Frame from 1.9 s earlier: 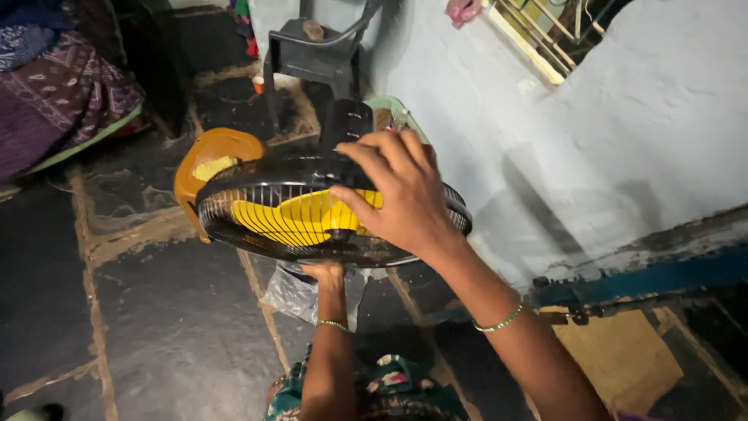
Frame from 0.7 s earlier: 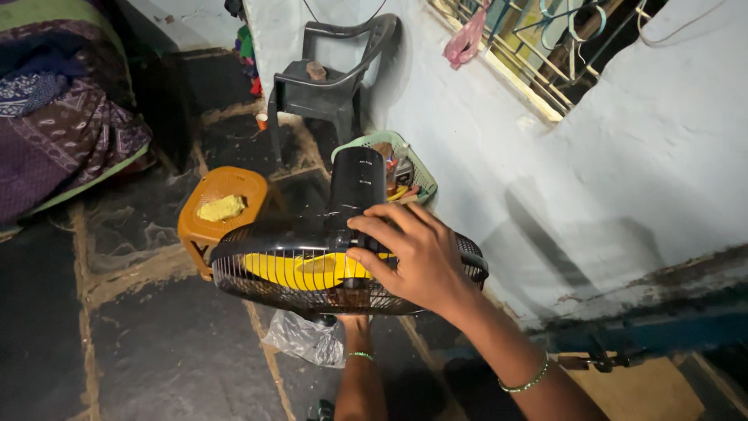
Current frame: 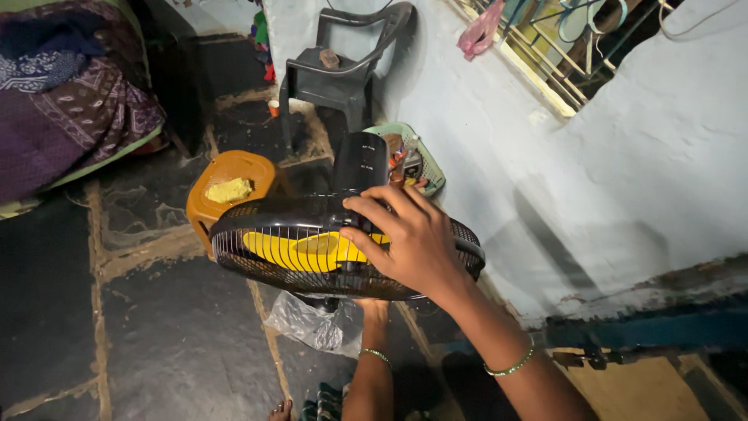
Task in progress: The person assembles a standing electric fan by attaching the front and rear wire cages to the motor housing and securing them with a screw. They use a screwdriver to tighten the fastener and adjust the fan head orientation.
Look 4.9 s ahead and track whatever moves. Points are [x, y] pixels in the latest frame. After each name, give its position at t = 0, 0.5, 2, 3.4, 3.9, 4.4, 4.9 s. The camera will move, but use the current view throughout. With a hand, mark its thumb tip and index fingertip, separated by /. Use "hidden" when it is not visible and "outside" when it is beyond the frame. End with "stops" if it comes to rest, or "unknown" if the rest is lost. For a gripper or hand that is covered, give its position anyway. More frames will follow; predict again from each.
black standing fan with yellow blades: [347, 243] [347, 242] [309, 260] [340, 249] stops
left hand: [343, 264]/[358, 240] [308, 273]/[322, 249] [285, 273]/[271, 189] [280, 266]/[269, 201] stops
right hand: [344, 232]/[350, 205] [343, 233]/[348, 208] [361, 228]/[363, 200] [499, 236]/[477, 224] [479, 261]/[479, 234] [482, 255]/[480, 243] [480, 256]/[485, 242]

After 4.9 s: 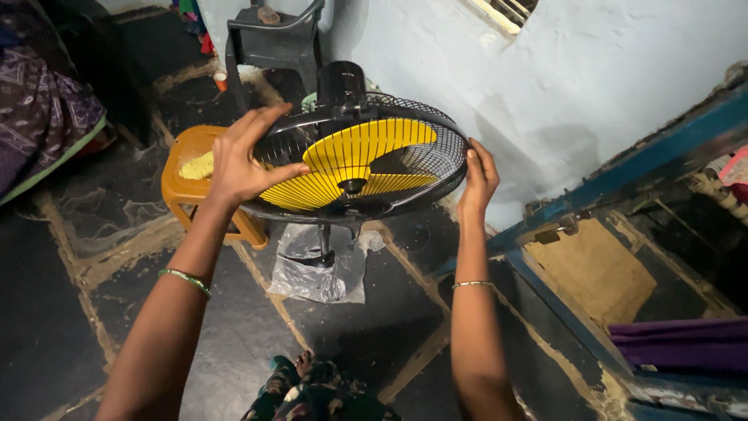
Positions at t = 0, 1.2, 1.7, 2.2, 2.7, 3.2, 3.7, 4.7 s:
right hand: [471, 153]/[472, 141] [440, 113]/[445, 119] [458, 121]/[453, 114] [480, 150]/[465, 139] [461, 177]/[448, 164] [436, 196]/[419, 187] [421, 198]/[407, 189] [402, 198]/[384, 182]

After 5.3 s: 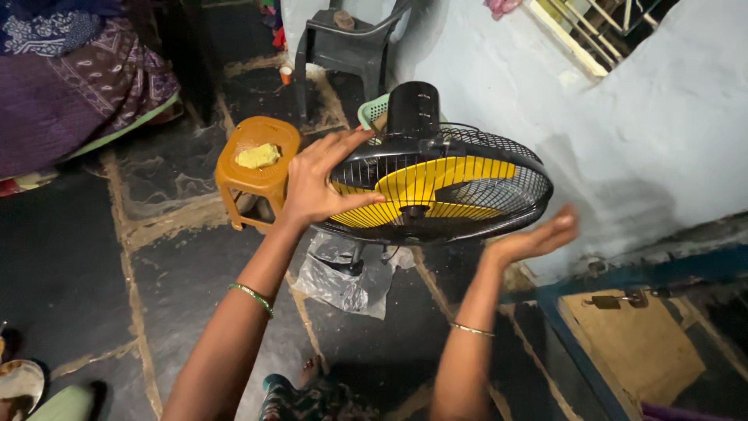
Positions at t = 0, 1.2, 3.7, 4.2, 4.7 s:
black standing fan with yellow blades: [423, 187] [409, 170] hidden hidden [403, 177]
blue-handled screwdriver: hidden hidden hidden [261, 211] [285, 129]
left hand: [383, 197]/[368, 132] [390, 206]/[367, 123] [264, 198]/[263, 203] [271, 214]/[268, 221] [301, 158]/[302, 143]
right hand: [561, 223]/[562, 209] [417, 143]/[451, 139] unknown

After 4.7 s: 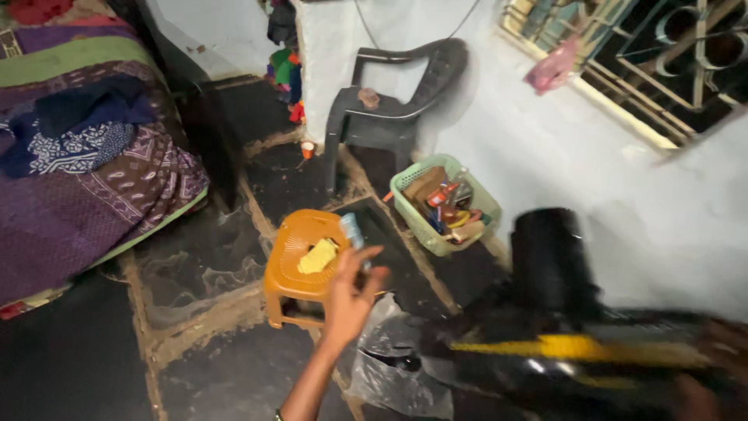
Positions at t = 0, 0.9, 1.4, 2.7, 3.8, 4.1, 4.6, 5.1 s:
black standing fan with yellow blades: [573, 351] [584, 372] [577, 360] [612, 361] [620, 352] stops
blue-handled screwdriver: [355, 240] [624, 293] [626, 297] [698, 332] [680, 332] [674, 329] [684, 321] [667, 323]
left hand: [382, 277]/[377, 254] [567, 385]/[598, 301] [567, 386]/[595, 298] [571, 395]/[637, 308] [585, 397]/[634, 307] [582, 391]/[623, 301] stops
right hand: [642, 352]/[669, 335] [631, 340]/[648, 316] [619, 303]/[650, 291] [713, 339]/[721, 330] [687, 334]/[709, 328] [682, 330]/[703, 328] [690, 322]/[712, 317] [667, 327]/[692, 323]

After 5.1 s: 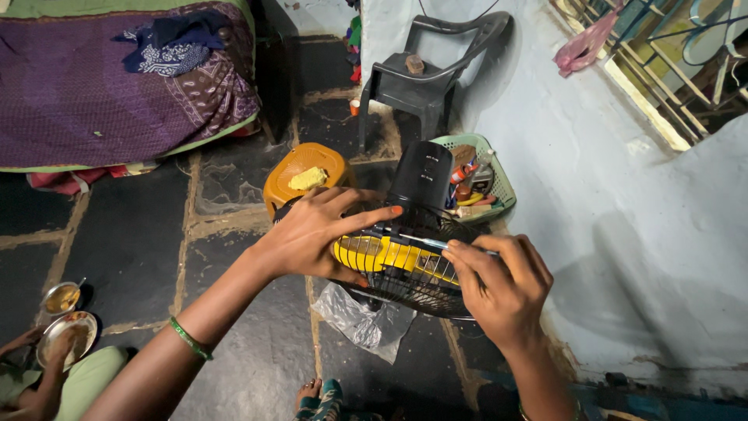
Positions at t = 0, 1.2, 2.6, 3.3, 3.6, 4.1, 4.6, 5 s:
right hand: [446, 252]/[454, 245] [443, 252]/[452, 246] [467, 255]/[459, 241] [459, 255]/[454, 242] [460, 253]/[453, 243] [458, 252]/[452, 243] [464, 254]/[450, 240] [454, 250]/[451, 238]

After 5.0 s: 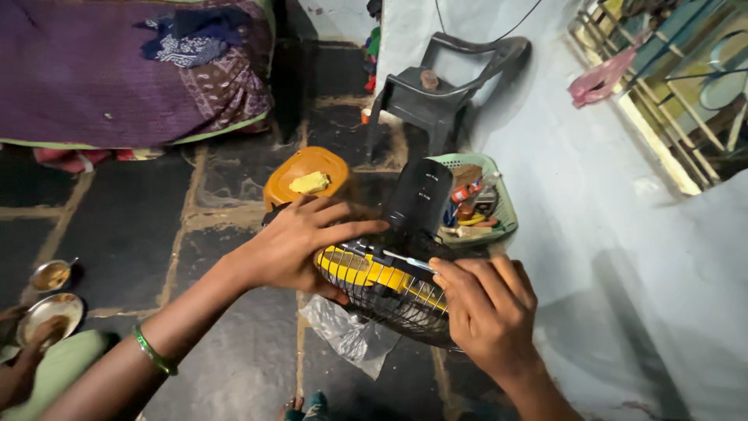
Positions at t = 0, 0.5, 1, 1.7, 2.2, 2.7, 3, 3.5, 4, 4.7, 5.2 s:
black standing fan with yellow blades: [382, 271] [353, 266] [339, 269] [329, 272] [324, 272] stops
blue-handled screwdriver: [421, 264] [420, 272] [411, 264] [410, 274] [403, 264] [408, 271] [403, 273] [415, 280] [412, 273] [403, 278] [408, 275]
left hand: [338, 307]/[384, 225] [322, 302]/[369, 221] [318, 305]/[364, 221] [313, 307]/[359, 224] stops
right hand: [440, 273]/[438, 261] [415, 273]/[432, 264] [417, 269]/[427, 268] [401, 271]/[419, 271] [401, 268]/[409, 264] [400, 275]/[417, 273] [397, 275]/[404, 268] [402, 284]/[419, 276] [407, 276]/[418, 270] [397, 282]/[411, 282] [402, 278]/[409, 272]

